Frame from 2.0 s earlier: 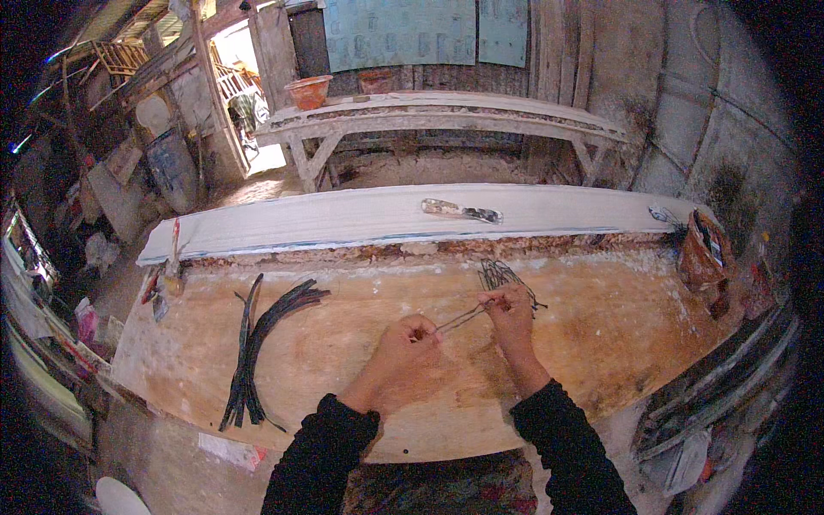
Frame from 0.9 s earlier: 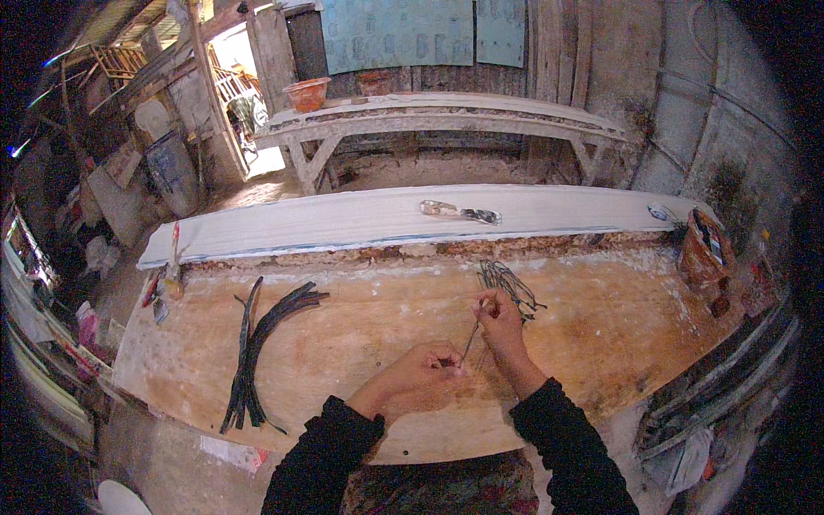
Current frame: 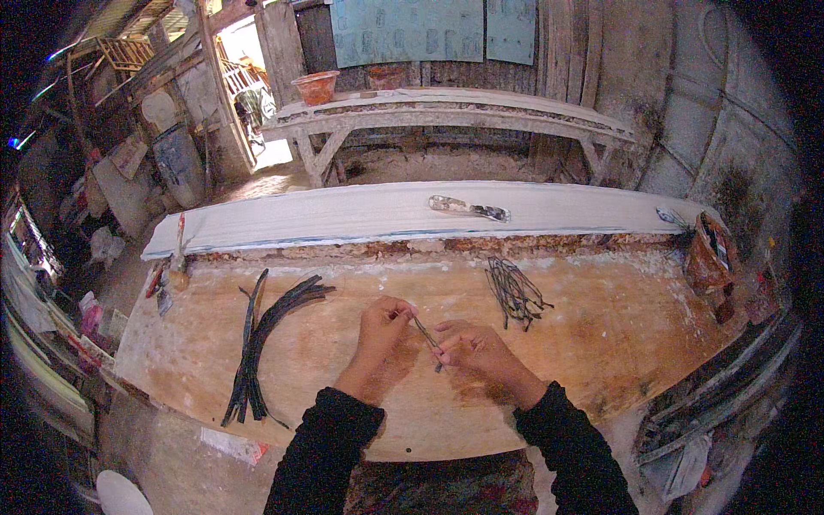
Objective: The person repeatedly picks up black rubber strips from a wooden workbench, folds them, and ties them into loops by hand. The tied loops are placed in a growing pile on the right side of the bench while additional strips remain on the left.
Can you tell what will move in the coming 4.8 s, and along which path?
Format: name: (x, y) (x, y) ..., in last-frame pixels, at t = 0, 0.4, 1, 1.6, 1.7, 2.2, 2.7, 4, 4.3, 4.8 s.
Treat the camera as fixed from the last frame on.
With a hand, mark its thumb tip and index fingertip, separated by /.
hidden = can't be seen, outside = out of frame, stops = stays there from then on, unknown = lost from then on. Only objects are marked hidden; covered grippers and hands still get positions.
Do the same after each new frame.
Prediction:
thin black rubber loop: (426, 335) (469, 328) (454, 310) (432, 343) (437, 340) (474, 334) (427, 319) (476, 339) (465, 330) (412, 322)
left hand: (410, 311)/(407, 312) (459, 352)/(456, 349) (428, 319)/(421, 321) (420, 317)/(414, 317) (426, 323)/(421, 323) (469, 367)/(462, 365) (409, 305)/(402, 311) (473, 372)/(472, 371) (458, 356)/(454, 359) (390, 293)/(391, 298)
right hand: (442, 360)/(437, 353) (477, 311)/(483, 310) (479, 313)/(484, 310) (450, 373)/(449, 370) (452, 363)/(455, 359) (475, 308)/(475, 303) (454, 335)/(457, 334) (468, 310)/(472, 308) (471, 306)/(478, 308) (437, 348)/(447, 353)

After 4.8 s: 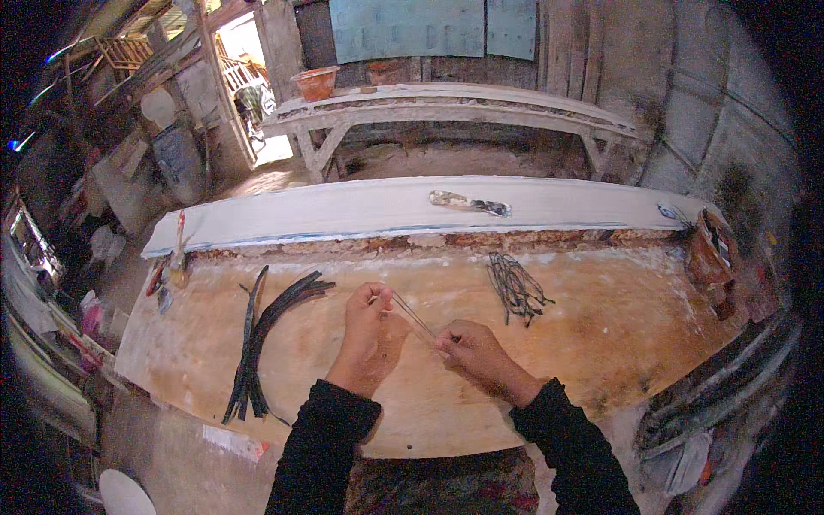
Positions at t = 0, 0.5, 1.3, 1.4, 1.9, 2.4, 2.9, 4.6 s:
thin black rubber loop: (413, 318) (409, 317) (415, 318) (466, 328) (515, 294) hidden hidden hidden
wide black rubber strip: (249, 328) (249, 328) (249, 328) (249, 328) (249, 328) (240, 311) (426, 316) (453, 330)
left hand: (392, 289)/(392, 293) (388, 288)/(387, 290) (389, 291)/(388, 294) (384, 291)/(384, 291) (259, 315)/(251, 309) (251, 296)/(247, 291) (424, 298)/(424, 297) (457, 333)/(454, 323)
right hand: (439, 344)/(448, 349) (433, 350)/(441, 351) (447, 347)/(449, 346) (467, 328)/(471, 327) (520, 296)/(530, 295) (506, 291)/(510, 284) (453, 326)/(447, 324) (456, 329)/(458, 331)

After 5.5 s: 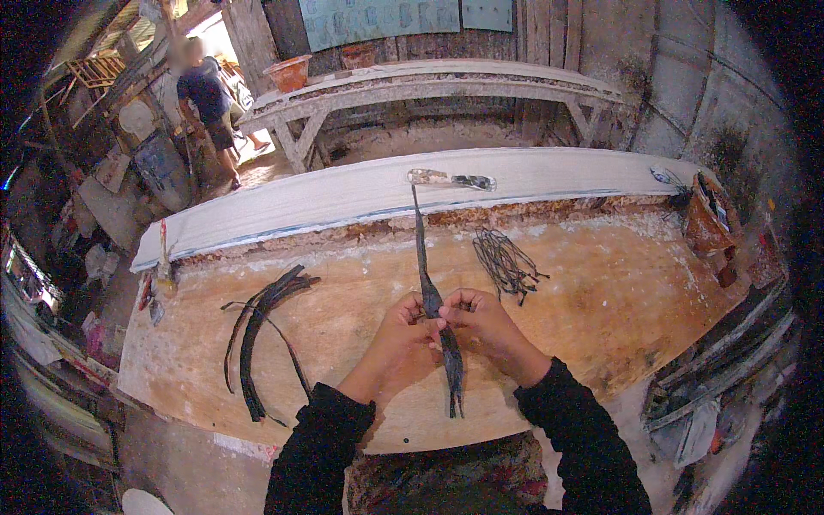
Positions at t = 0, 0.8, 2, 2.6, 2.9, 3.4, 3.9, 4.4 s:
left hand: (440, 316)/(436, 306) (434, 322)/(437, 299) (423, 308)/(427, 311) (428, 309)/(432, 314) (429, 308)/(432, 317) (426, 301)/(435, 309) (438, 314)/(435, 310) (438, 317)/(437, 315)

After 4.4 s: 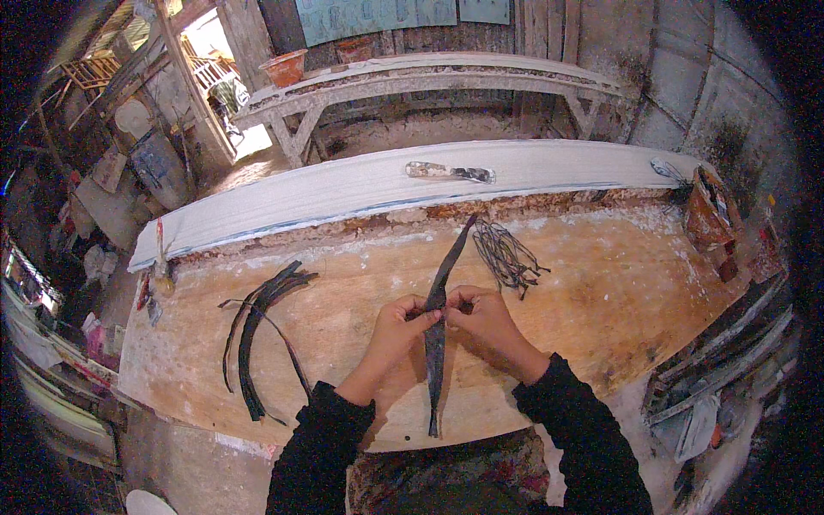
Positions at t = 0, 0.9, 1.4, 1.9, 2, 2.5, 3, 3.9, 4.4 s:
wide black rubber strip: (435, 313) (435, 310) (396, 303) (228, 308) (238, 307) (398, 296) (425, 305) (305, 280) (398, 291)
narrow black rubber strip: hidden hidden (447, 306) (465, 314) (474, 314) (450, 328) stops
left hand: (438, 313)/(438, 310) (437, 311)/(442, 308) (373, 278)/(380, 277) (203, 290)/(209, 290) (207, 285)/(215, 287) (398, 284)/(398, 286) (427, 304)/(426, 303) (284, 271)/(287, 274) (393, 284)/(387, 280)
right hand: (447, 312)/(445, 313) (445, 313)/(448, 315) (445, 325)/(455, 326) (458, 311)/(468, 310) (463, 305)/(471, 304) (447, 294)/(444, 281) (436, 314)/(436, 312) (585, 365)/(566, 377) (452, 297)/(451, 295)

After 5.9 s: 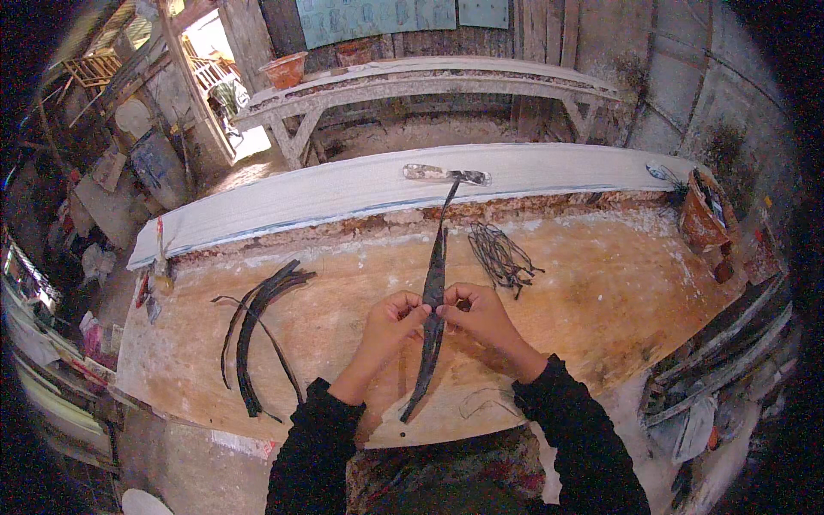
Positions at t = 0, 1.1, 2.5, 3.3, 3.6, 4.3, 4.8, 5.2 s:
wide black rubber strip: (434, 309) (437, 316) (209, 304) (382, 283) (381, 284) (289, 272) (390, 289) (426, 317)
narrow black rubber strip: hidden hidden (478, 303) (453, 332) stops
left hand: (429, 310)/(428, 307) (434, 320)/(438, 316) (195, 306)/(205, 308) (385, 280)/(386, 282) (376, 274)/(374, 278) (279, 266)/(284, 271) (390, 287)/(385, 287) (425, 311)/(421, 310)
right hand: (440, 311)/(443, 311) (440, 322)/(448, 320) (474, 300)/(483, 301) (432, 306)/(428, 273) (426, 325)/(426, 333) (533, 384)/(500, 380) (440, 297)/(433, 290) (435, 312)/(433, 310)

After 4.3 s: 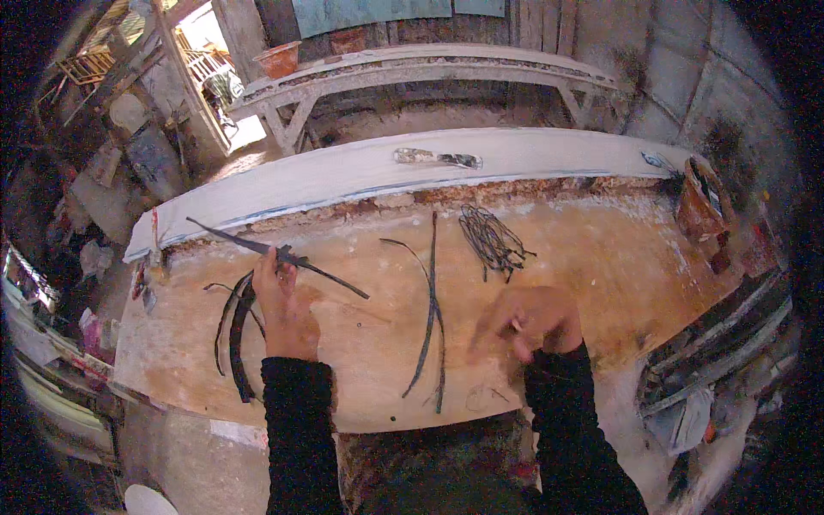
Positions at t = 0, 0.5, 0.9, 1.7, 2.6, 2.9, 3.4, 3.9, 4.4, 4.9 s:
wide black rubber strip: (283, 256) (382, 271) (417, 299) (428, 298) (430, 299) (414, 281) (225, 296) (280, 306) (364, 279) (368, 271)
narrow black rubber strip: hidden hidden hidden hidden hidden hidden (344, 290) (455, 294) (472, 299) (449, 305)
left hand: (273, 250)/(278, 255) (382, 269)/(378, 269) (417, 293)/(413, 292) (422, 297)/(421, 294) (426, 302)/(426, 300) (405, 286)/(412, 287) (189, 280)/(197, 267) (265, 267)/(270, 275) (371, 277)/(356, 251) (390, 290)/(407, 272)
right hand: (524, 368)/(491, 363) (432, 279)/(426, 272) (427, 295)/(425, 292) (433, 297)/(435, 296) (432, 298)/(439, 299) (440, 289)/(444, 291) (455, 268)/(458, 276) (469, 255)/(473, 256) (459, 265)/(457, 259) (436, 294)/(430, 295)

